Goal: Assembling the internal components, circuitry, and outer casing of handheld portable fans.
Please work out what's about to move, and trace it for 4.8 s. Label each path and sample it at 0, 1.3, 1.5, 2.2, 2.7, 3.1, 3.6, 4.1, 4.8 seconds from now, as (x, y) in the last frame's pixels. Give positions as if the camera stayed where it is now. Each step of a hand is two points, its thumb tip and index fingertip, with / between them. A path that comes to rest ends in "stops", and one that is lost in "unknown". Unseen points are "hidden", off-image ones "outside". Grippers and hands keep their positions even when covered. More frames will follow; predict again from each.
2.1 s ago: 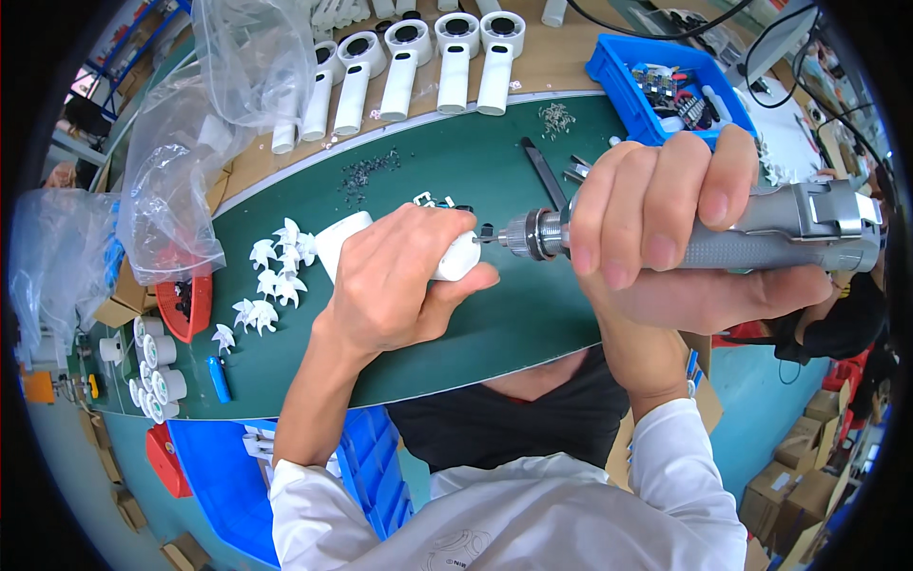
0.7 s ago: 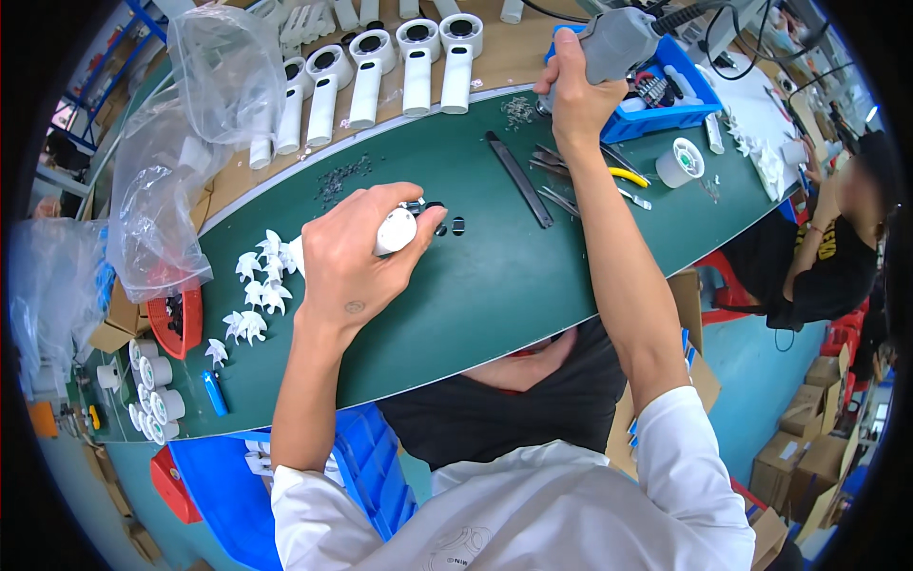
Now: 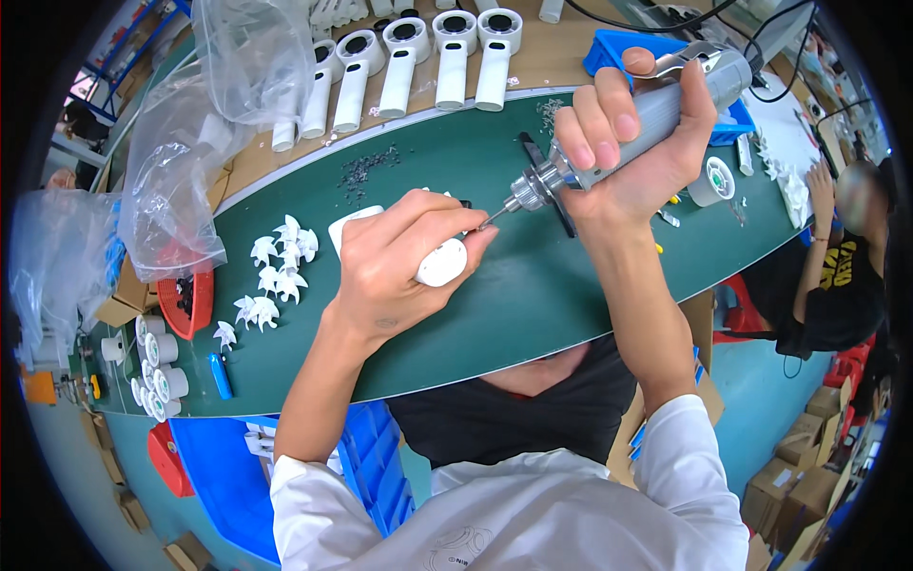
white handheld fan: (425, 258) (434, 251) (434, 251) (439, 232) (450, 239) (447, 242) (450, 243) (418, 228) (389, 155)
gray electric screwdriver: (635, 128) (655, 139) (657, 141) (673, 164) (666, 178) (656, 193) (658, 194) (738, 96) (688, 77)
left hand: (482, 236)/(475, 218) (466, 226)/(468, 215) (464, 228)/(469, 215) (485, 247)/(456, 208) (500, 259)/(460, 218) (496, 262)/(456, 221) (493, 266)/(459, 226) (402, 192)/(402, 135) (474, 258)/(442, 149)
right hand: (702, 76)/(643, 65) (702, 99)/(623, 81) (697, 103)/(614, 87) (741, 139)/(666, 82) (751, 166)/(678, 119) (761, 193)/(658, 177) (761, 201)/(660, 150) (739, 59)/(726, 68) (591, 74)/(589, 54)

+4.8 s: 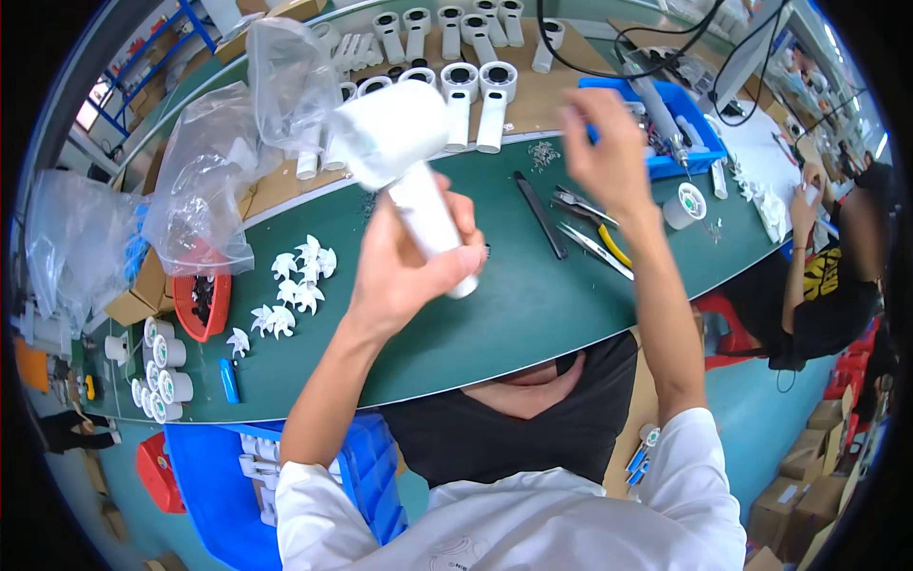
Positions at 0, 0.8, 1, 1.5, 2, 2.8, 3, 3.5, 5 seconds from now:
white handheld fan: (409, 178) (400, 547) (387, 544) (355, 569) (356, 495) (497, 169) (473, 158) (480, 179) (453, 197)
small white switch button: hidden hidden hidden hidden hidden (429, 223) (431, 220) (437, 209) (447, 210)
left hand: (475, 260)/(449, 177) outside unknown
right hand: (569, 115)/(567, 98) (496, 173)/(491, 165) (495, 171)/(490, 163) (494, 164)/(489, 144) (489, 195)/(485, 183) (516, 196)/(460, 157) (495, 188)/(440, 150) (457, 204)/(447, 177) (476, 217)/(435, 204)

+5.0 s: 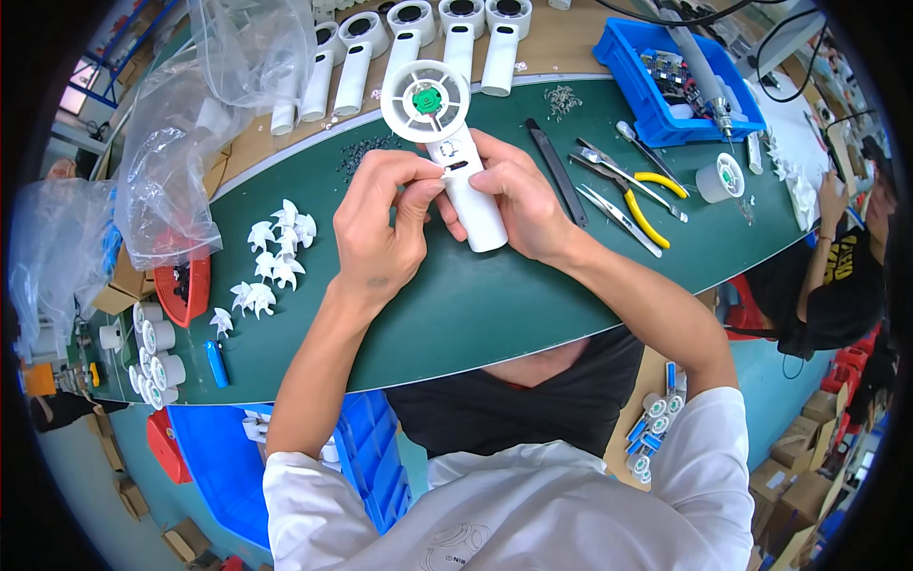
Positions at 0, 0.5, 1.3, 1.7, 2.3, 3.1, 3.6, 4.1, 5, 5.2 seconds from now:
right hand: (480, 180)/(430, 161) (470, 187)/(430, 168) (467, 188)/(434, 174) (470, 194)/(427, 170) (461, 170)/(428, 164) (448, 180)/(428, 151) (446, 180)/(428, 154) (443, 182)/(425, 152) (455, 175)/(418, 161) unknown

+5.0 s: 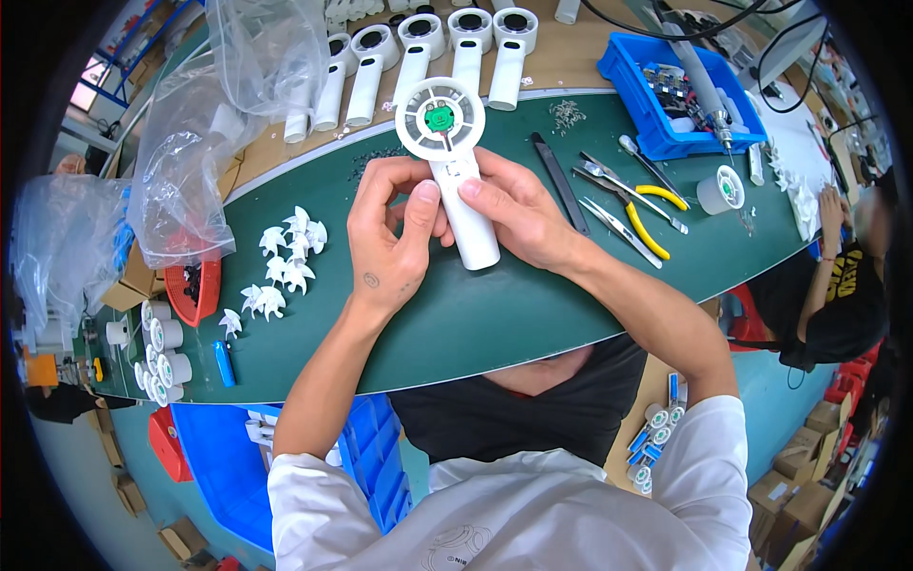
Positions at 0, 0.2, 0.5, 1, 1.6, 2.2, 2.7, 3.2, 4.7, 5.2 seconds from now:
white handheld fan: (455, 173) (455, 173) (455, 171) (470, 142) (505, 107) (482, 151) (495, 146) (461, 173) (460, 175) (444, 184)
small black display cover: hidden hidden hidden hidden (471, 203) (449, 184) (449, 184) (458, 180) (459, 171) (442, 180)
left hand: (432, 187)/(434, 182) (431, 188)/(433, 183) (431, 186)/(432, 178) (390, 163)/(394, 154) (464, 212)/(468, 194) (443, 182)/(437, 172) (434, 190)/(433, 186) (437, 184)/(447, 191) (461, 186)/(453, 179) (431, 180)/(448, 166)

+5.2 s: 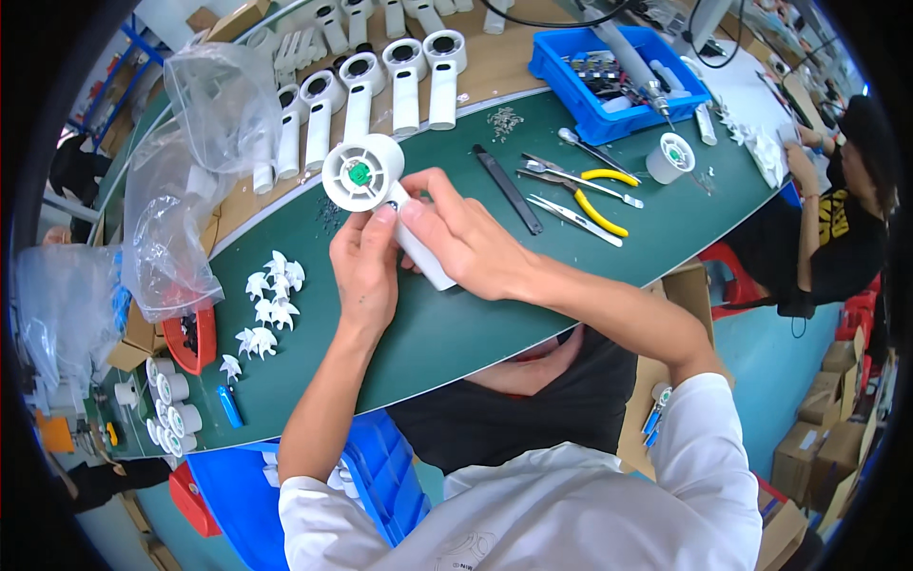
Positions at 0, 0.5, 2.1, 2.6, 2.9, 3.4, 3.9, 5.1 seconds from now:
white handheld fan: (395, 208) (402, 282) (406, 313) (391, 329) (389, 331) (387, 331) (383, 333) (437, 311)
metal pry tool: (588, 184) (575, 183) (487, 364) (457, 392) (439, 388) (432, 386) (432, 394) (486, 243)
small black display cover: (392, 206) (398, 285) (400, 313) (382, 333) (377, 337) (374, 338) (372, 342) (436, 309)
left hand: (382, 208)/(398, 192) (383, 293)/(414, 262) (389, 319)/(421, 294) (363, 338)/(399, 307) (360, 341)/(394, 311) (356, 342)/(390, 312) (354, 352)/(389, 317) (414, 320)/(446, 291)
right hand: (410, 208)/(406, 194) (600, 176)/(599, 170) (507, 379)/(485, 371) (491, 412)/(477, 405) (470, 408)/(463, 402) (463, 412)/(458, 406) (460, 418)/(455, 417) (475, 279)/(463, 273)

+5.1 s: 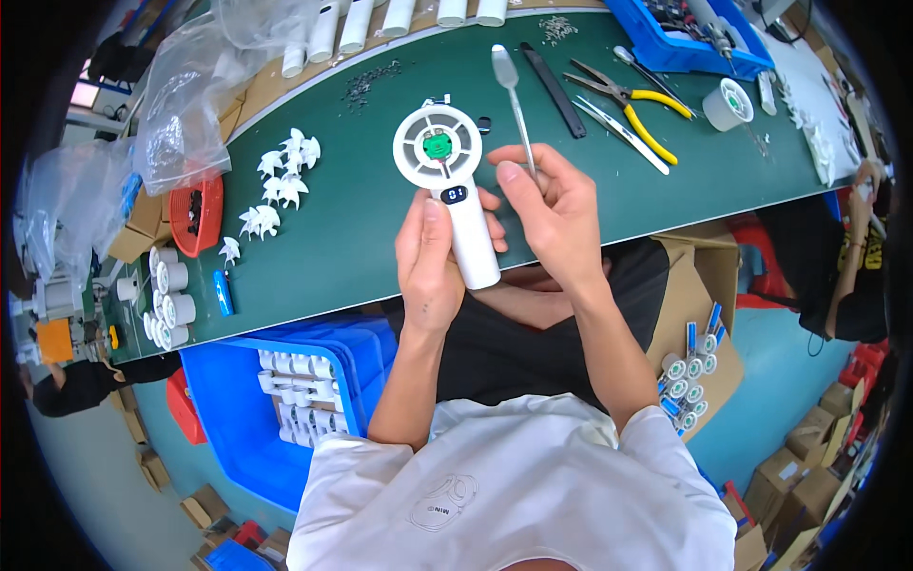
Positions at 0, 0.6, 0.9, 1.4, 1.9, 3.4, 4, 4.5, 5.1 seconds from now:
white handheld fan: (455, 197) (326, 463) (331, 537) (339, 517) (342, 538) (309, 443) (281, 421) stops
metal pry tool: (521, 126) (537, 125) (537, 129) (539, 135) (530, 126) (580, 103) (302, 208) (318, 203) (307, 217)
left hand: (427, 200)/(468, 179) outside outside outside unknown
right hand: (503, 169)/(490, 162) (514, 175)/(501, 168) (516, 172)/(502, 168) (514, 182)/(504, 175) (508, 179)/(498, 172) (561, 145)/(551, 132) (326, 244)/(327, 239) (342, 233)/(344, 226) (327, 242)/(329, 237)

